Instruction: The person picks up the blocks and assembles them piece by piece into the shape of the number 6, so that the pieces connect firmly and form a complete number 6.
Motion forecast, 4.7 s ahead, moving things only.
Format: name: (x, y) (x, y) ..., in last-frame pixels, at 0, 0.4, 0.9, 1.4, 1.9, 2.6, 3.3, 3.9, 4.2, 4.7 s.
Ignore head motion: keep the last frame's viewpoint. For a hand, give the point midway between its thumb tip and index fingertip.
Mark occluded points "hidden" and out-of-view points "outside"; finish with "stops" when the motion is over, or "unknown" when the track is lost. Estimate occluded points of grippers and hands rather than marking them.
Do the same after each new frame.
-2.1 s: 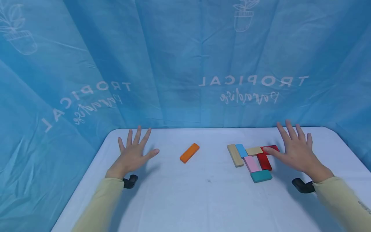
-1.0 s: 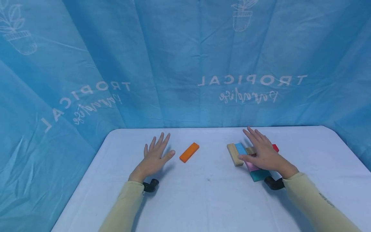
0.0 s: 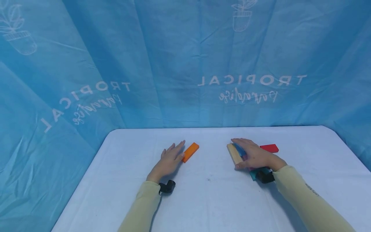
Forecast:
long natural wood block: (235, 155) (235, 155) (235, 154) (232, 152) (229, 149) (224, 142) (218, 138) (213, 137) (210, 136) (207, 137)
right hand: (229, 153) (229, 154) (229, 154) (227, 152) (223, 148) (218, 141) (213, 139) (209, 135) (206, 136) (203, 136)

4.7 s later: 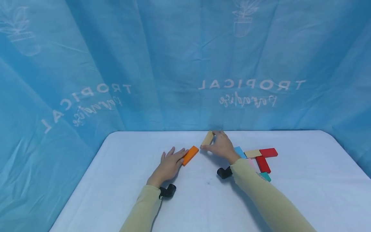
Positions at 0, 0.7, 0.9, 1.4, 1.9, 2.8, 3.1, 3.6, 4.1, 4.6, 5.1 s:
right hand: (203, 139) (200, 139) (199, 140) (199, 140) (200, 139) (203, 139) (206, 137) (216, 138) (229, 145) (233, 152) (234, 153)

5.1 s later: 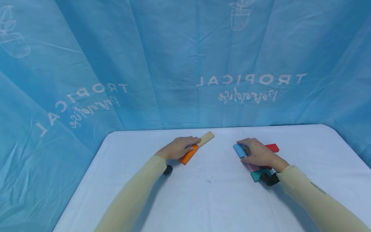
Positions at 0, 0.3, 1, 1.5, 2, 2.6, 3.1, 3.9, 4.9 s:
light blue block: (240, 151) (240, 151) (234, 151) (224, 157) (215, 162) (201, 170) (192, 173) (184, 174) (181, 172)
right hand: (234, 151) (234, 150) (230, 150) (220, 156) (210, 162) (195, 169) (187, 173) (178, 173) (176, 171)

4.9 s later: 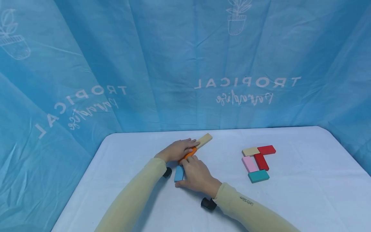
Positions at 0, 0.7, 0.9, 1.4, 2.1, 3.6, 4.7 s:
right hand: (175, 173) (176, 172) (176, 173) (176, 173) (194, 168) (253, 172) (255, 174)

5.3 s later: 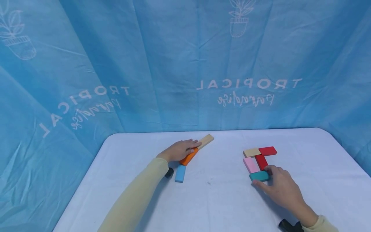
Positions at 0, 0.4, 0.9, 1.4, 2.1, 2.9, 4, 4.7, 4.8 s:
teal block: (260, 176) (260, 177) (260, 179) (250, 178) (230, 181) (209, 186) (192, 192) (185, 195) (185, 196)
right hand: (255, 176) (255, 178) (256, 179) (245, 178) (224, 181) (203, 186) (185, 192) (180, 195) (179, 195)

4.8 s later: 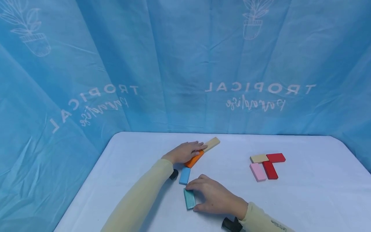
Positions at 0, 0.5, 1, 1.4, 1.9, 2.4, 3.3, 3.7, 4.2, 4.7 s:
right hand: (184, 198) (183, 199) (184, 196) (185, 196) (186, 195) (187, 194) (200, 187) (214, 179) (233, 175) (252, 169)

